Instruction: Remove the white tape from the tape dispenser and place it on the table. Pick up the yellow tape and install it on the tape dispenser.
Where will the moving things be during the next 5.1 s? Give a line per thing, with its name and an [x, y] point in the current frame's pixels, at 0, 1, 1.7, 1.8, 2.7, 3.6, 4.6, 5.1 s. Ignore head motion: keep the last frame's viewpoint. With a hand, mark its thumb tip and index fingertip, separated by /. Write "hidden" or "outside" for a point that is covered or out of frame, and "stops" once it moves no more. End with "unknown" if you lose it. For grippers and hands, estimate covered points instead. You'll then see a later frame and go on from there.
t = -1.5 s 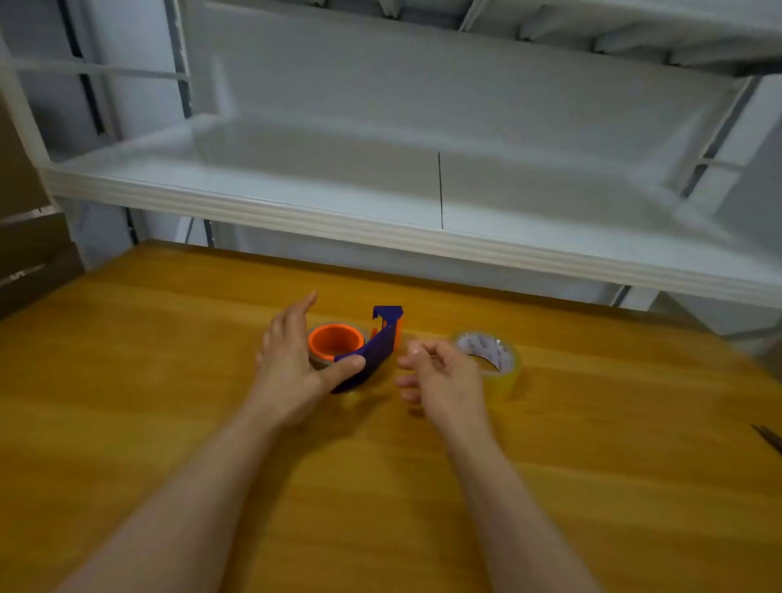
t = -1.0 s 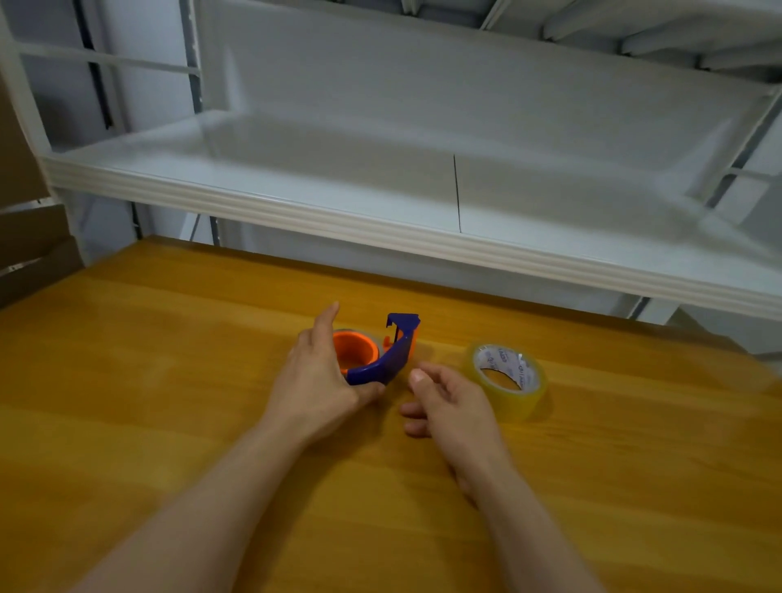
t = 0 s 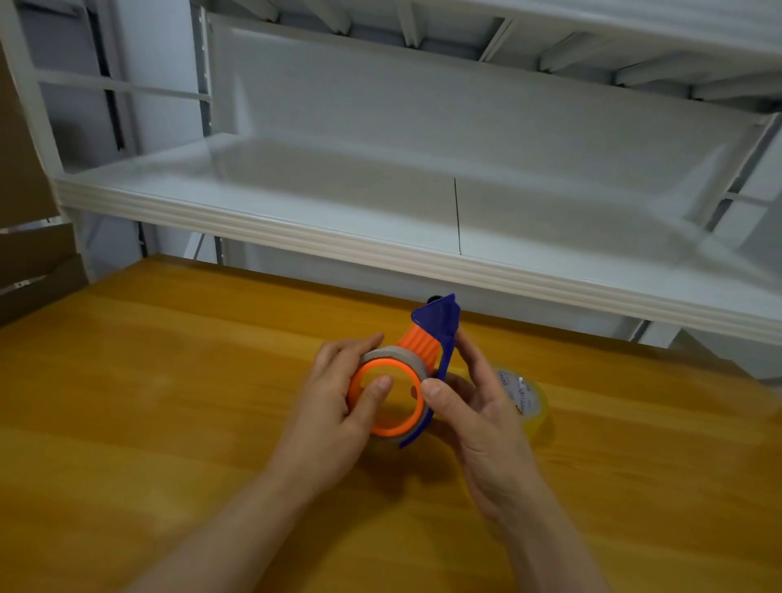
blue and orange tape dispenser: [415, 364] [411, 388] [406, 413] [406, 418] [443, 406] [464, 398] [459, 397] [464, 392]
white tape roll: [390, 391] [377, 419] [394, 454] [399, 463] [426, 463] [349, 379] [274, 373] [274, 379]
left hand: [392, 374]/[379, 325] [369, 379]/[373, 375] [377, 430]/[413, 406] [390, 440]/[425, 397] [423, 428]/[441, 399] [327, 361]/[346, 374] [255, 347]/[231, 363] [411, 399]/[429, 419]
right hand: [420, 387]/[450, 328] [431, 394]/[420, 368] [423, 418]/[422, 365] [422, 423]/[419, 368] [447, 382]/[425, 384] [472, 374]/[458, 374] [464, 376]/[450, 376] [472, 371]/[449, 369]

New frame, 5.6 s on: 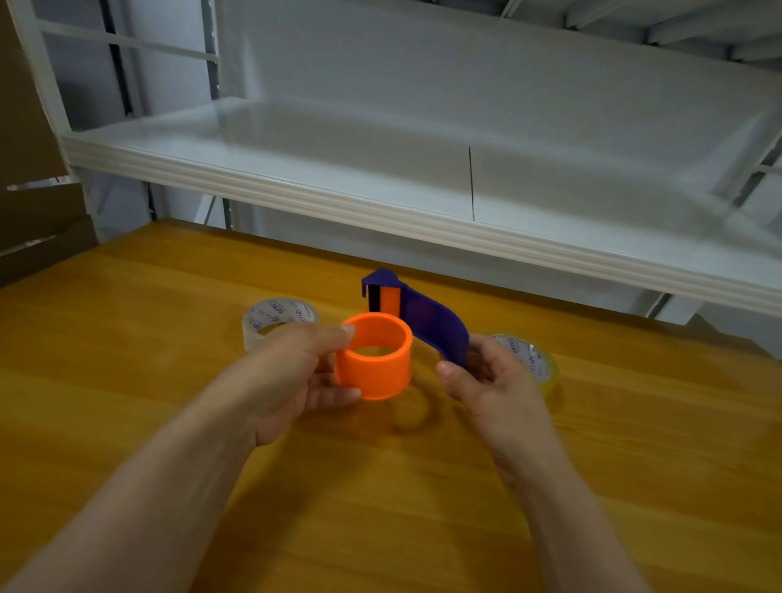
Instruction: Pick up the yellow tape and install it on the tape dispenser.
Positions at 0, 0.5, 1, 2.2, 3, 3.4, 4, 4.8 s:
blue and orange tape dispenser: [400, 335] [396, 364] [394, 362] [389, 367] stops
yellow tape roll: [525, 364] [525, 364] [525, 364] [488, 302] [408, 308] [408, 312] [389, 341] [410, 381]
left hand: [358, 335]/[356, 342] [349, 349]/[353, 355] [343, 344]/[343, 328] [393, 327]/[416, 324] [418, 347]/[420, 315] [438, 354]/[420, 331] [368, 300]/[384, 286] [395, 330]/[419, 310]
right hand: [439, 364]/[444, 329] [430, 390]/[430, 362] [432, 413]/[426, 376] [474, 341]/[480, 316] [421, 362]/[420, 341] [440, 349]/[426, 338] [458, 327]/[430, 305] [460, 331]/[447, 339]

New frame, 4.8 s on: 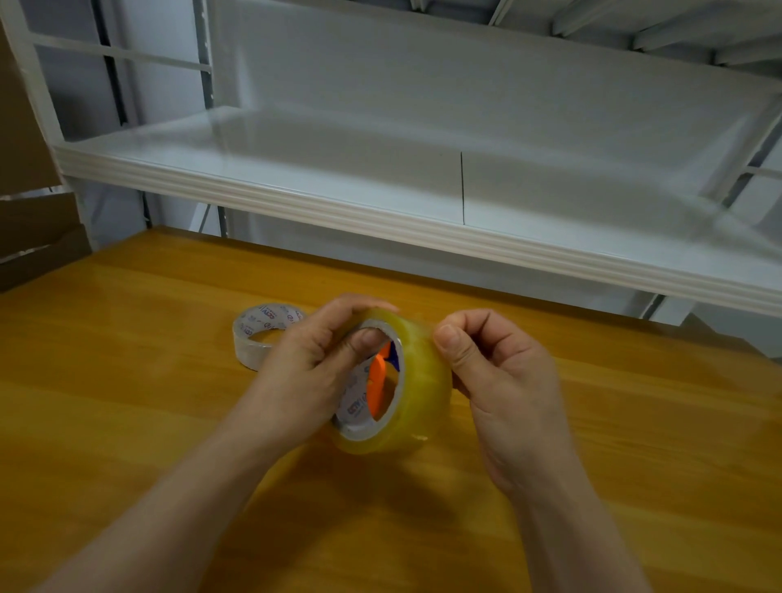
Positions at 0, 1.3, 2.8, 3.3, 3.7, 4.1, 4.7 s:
blue and orange tape dispenser: [384, 377] [384, 377] [384, 377] [384, 377] [384, 377] [370, 358] [374, 358]
yellow tape roll: [387, 381] [415, 382] [316, 339] [352, 327] [350, 331] [312, 329] [357, 342]
left hand: [379, 333]/[403, 313] [442, 443]/[433, 313] [367, 362]/[346, 278] [402, 349]/[394, 278] [407, 353]/[385, 283] [371, 337]/[335, 270] [420, 355]/[383, 290]
right hand: [442, 333]/[429, 341] [458, 325]/[453, 330] [432, 355]/[430, 332] [424, 359]/[422, 338] [425, 350]/[407, 329] [395, 365]/[413, 345] [410, 359]/[410, 333]

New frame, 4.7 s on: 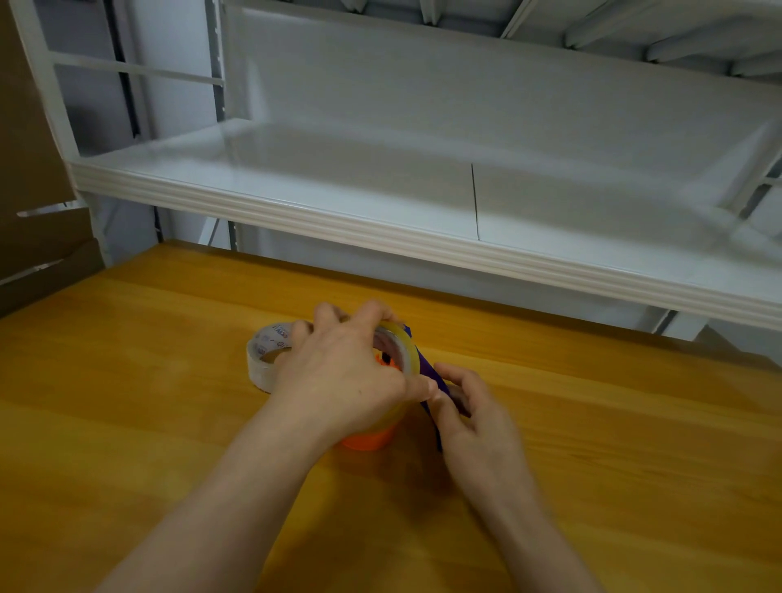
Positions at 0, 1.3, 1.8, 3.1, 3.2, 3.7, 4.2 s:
blue and orange tape dispenser: [398, 394] [414, 381] [418, 390] [433, 355] [438, 351] [444, 345] [465, 342]
yellow tape roll: [376, 369] [374, 406] [380, 405] [393, 346] [399, 346] [404, 340] [424, 332]
left hand: [442, 384]/[401, 313] [431, 403]/[386, 345] [413, 445]/[397, 358] [433, 400]/[399, 283] [433, 386]/[408, 287] [437, 363]/[397, 264] [469, 426]/[446, 339]
right hand: [429, 385]/[428, 357] [441, 392]/[435, 356] [440, 382]/[432, 385] [399, 426]/[452, 325] [402, 413]/[453, 325] [406, 407]/[461, 322] [421, 391]/[488, 328]

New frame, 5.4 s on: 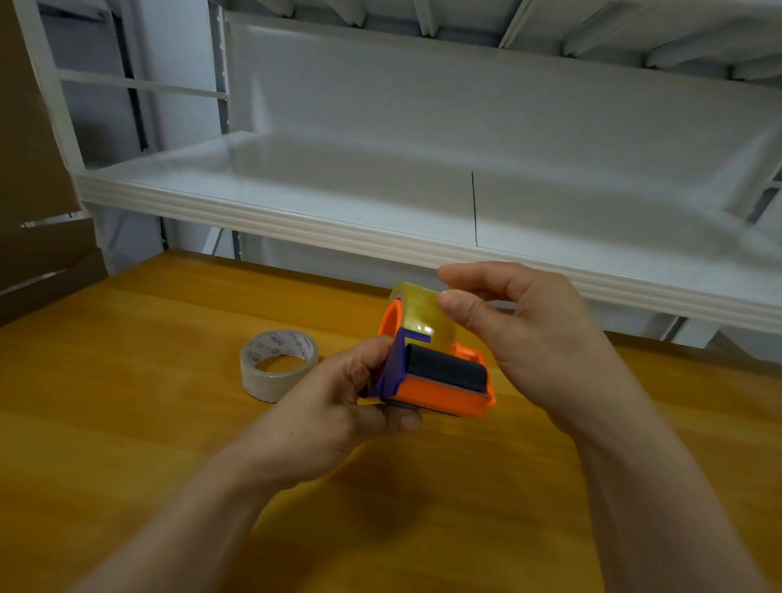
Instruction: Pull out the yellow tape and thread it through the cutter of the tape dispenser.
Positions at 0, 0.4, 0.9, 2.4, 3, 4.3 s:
blue and orange tape dispenser: [426, 364] [429, 371] [430, 384] [424, 387] [427, 388] [421, 383]
yellow tape roll: [419, 322] [421, 325] [423, 342] [413, 342] [416, 344] [405, 340]
left hand: [422, 418]/[441, 367] [420, 425]/[444, 375] [418, 452]/[448, 391] [440, 454]/[444, 390] [447, 452]/[450, 382] [447, 440]/[448, 385]
right hand: [442, 292]/[437, 265] [435, 301]/[435, 305] [432, 315]/[432, 321] [433, 298]/[429, 310] [425, 330]/[432, 327] [421, 315]/[429, 323]

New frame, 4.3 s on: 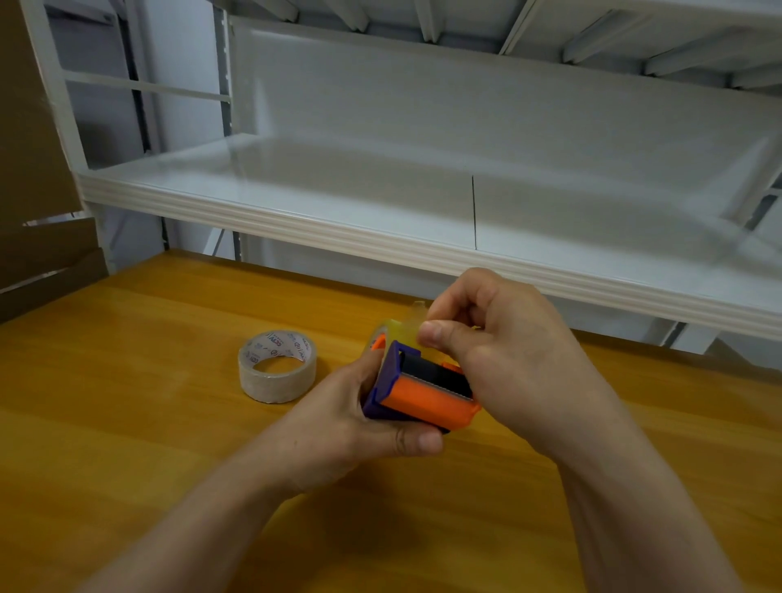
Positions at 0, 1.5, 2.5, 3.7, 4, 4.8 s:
blue and orange tape dispenser: [418, 384] [427, 412] [412, 372] [406, 379] [411, 384] [401, 388]
yellow tape roll: [403, 341] [416, 352] [405, 328] [420, 331] [422, 335] [426, 341]
left hand: [443, 441]/[445, 386] [439, 461]/[452, 362] [439, 424]/[436, 378] [445, 441]/[449, 388] [441, 448]/[448, 390] [436, 437]/[451, 397]
right hand: [419, 317]/[427, 324] [437, 293]/[451, 302] [427, 292]/[432, 303] [445, 343]/[451, 341] [451, 348]/[451, 350] [452, 345]/[448, 342]

